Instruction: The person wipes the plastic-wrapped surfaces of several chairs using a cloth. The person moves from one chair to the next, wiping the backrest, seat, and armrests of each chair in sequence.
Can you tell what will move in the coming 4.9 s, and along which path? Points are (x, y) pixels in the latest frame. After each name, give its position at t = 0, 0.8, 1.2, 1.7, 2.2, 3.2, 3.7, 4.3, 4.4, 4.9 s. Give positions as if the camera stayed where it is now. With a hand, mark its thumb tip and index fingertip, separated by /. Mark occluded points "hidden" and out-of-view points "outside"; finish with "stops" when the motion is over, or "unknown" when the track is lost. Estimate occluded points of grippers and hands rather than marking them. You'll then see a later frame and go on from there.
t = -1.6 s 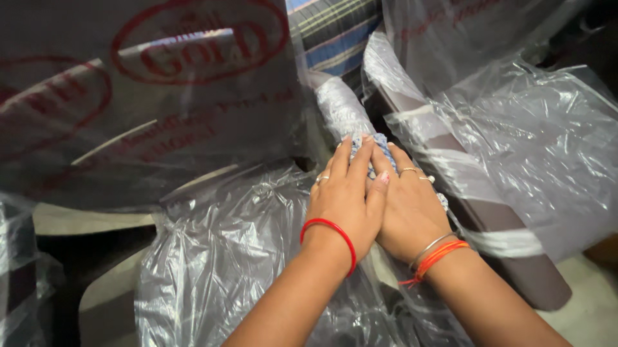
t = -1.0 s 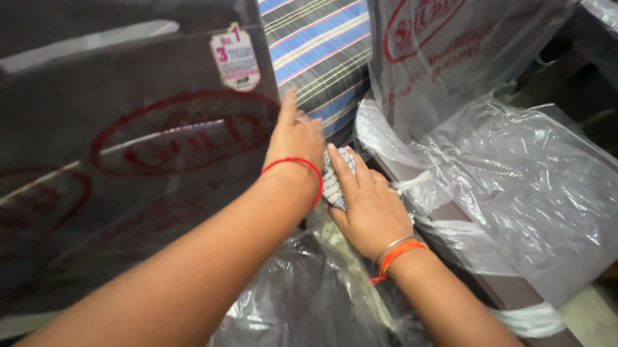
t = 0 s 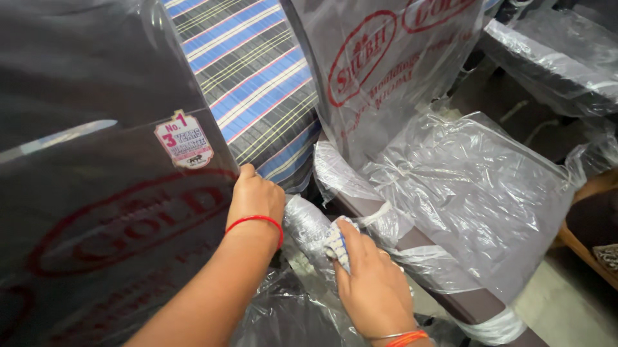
blue and white checked cloth: (340, 243) (365, 275) (355, 267) (345, 245) (358, 264) outside outside outside outside outside
left hand: (270, 198)/(264, 204) (271, 199)/(267, 203) (276, 199)/(275, 197) (306, 233)/(315, 195) (332, 299)/(332, 242) outside outside outside outside outside
right hand: (334, 262)/(341, 217) (353, 296)/(360, 244) (343, 302)/(333, 234) (335, 276)/(324, 220) (349, 304)/(339, 245) outside outside outside outside outside

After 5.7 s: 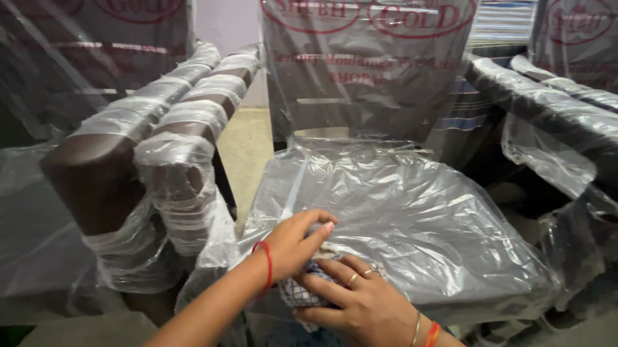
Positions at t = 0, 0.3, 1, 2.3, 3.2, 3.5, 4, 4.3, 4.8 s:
blue and white checked cloth: (311, 286) (303, 287) (474, 281) outside outside outside outside (611, 261) (597, 280)
left hand: (323, 231)/(328, 223) (299, 207)/(320, 219) (341, 244)/(337, 233) (508, 188)/(488, 170) (613, 227)/(592, 172) (566, 251)/(565, 190) (595, 255)/(584, 187) (597, 262)/(585, 195) (579, 303)/(613, 279)
right hand: (324, 322)/(296, 312) (284, 332)/(272, 322) (476, 319)/(459, 314) outside outside outside outside (612, 265)/(617, 253) (600, 295)/(596, 280)

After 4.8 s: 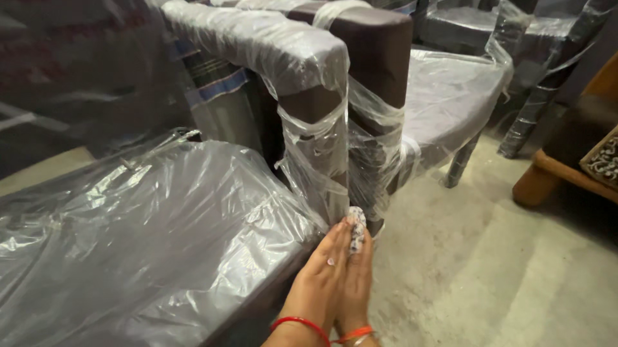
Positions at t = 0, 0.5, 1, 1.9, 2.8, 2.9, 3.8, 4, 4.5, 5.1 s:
blue and white checked cloth: (355, 231) (355, 252) (355, 295) (344, 281) (336, 244) (348, 228) (229, 125) (249, 152) (205, 65) (8, 320)
left hand: (337, 282)/(355, 233) (338, 298)/(354, 262) (333, 290)/(340, 259) (327, 285)/(340, 261) (246, 276)/(256, 212) (247, 271)/(252, 203) (222, 231)/(208, 161) (200, 199)/(194, 140) (154, 218)/(165, 165) (76, 340)/(118, 304)
right hand: (359, 252)/(358, 229) (355, 270)/(359, 256) (357, 302)/(354, 295) (333, 281)/(344, 270) (331, 256)/(348, 237) (345, 245)/(362, 228) (198, 173)/(178, 114) (231, 216)/(195, 171) (181, 160)/(162, 119) outside/(4, 337)

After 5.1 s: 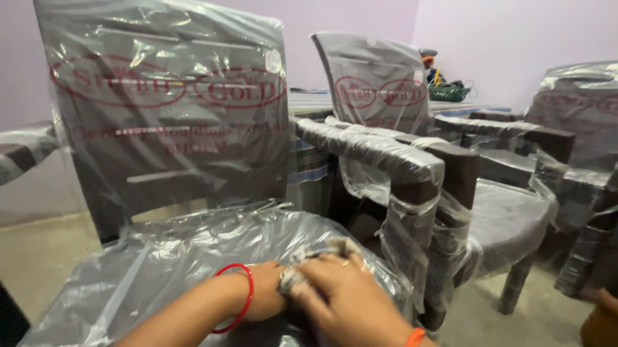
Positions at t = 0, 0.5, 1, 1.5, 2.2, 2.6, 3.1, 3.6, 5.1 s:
blue and white checked cloth: (317, 260) (331, 262) outside outside outside outside outside (322, 292) outside
left hand: (294, 303)/(302, 295) (209, 327)/(211, 298) (129, 331)/(167, 303) (101, 311)/(142, 303) (137, 327)/(160, 301) outside/(166, 316) outside/(168, 335) (181, 329)/(182, 318) outside
right hand: (302, 291)/(301, 273) (308, 276)/(315, 269) outside outside outside outside outside outside/(307, 315) outside

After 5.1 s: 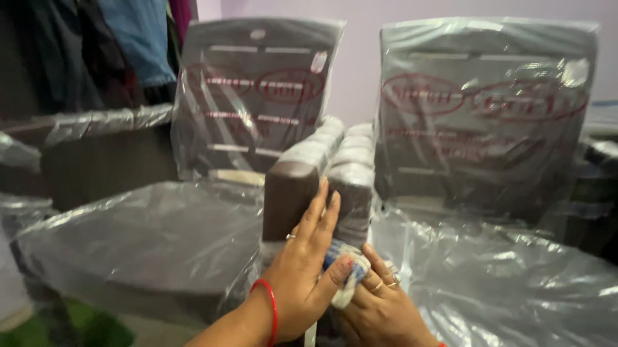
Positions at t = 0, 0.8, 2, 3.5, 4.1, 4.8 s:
blue and white checked cloth: (346, 270) outside outside outside outside outside
left hand: (347, 264)/(332, 196) outside/(346, 346) outside outside outside outside/(375, 344)
right hand: (342, 311)/(334, 296) outside outside outside outside outside

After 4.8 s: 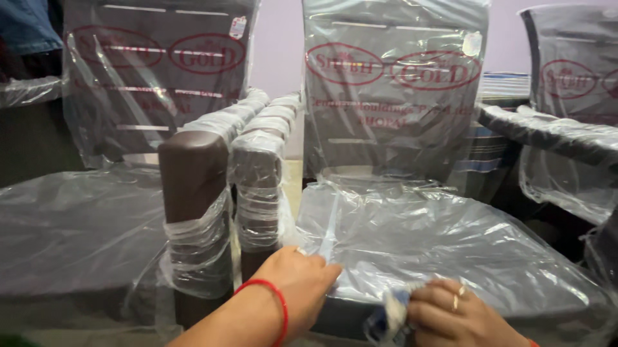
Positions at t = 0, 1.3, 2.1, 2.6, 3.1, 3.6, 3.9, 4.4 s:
blue and white checked cloth: (396, 313) (459, 344) outside outside outside outside outside (609, 337)
left hand: (317, 294)/(333, 272) (347, 323)/(349, 263) (450, 254)/(436, 219) (530, 230)/(522, 193) (603, 256)/outside outside outside (601, 337)/outside
right hand: (413, 334)/(420, 332) outside/(428, 305) outside outside outside outside (610, 309)/outside outside/(617, 331)

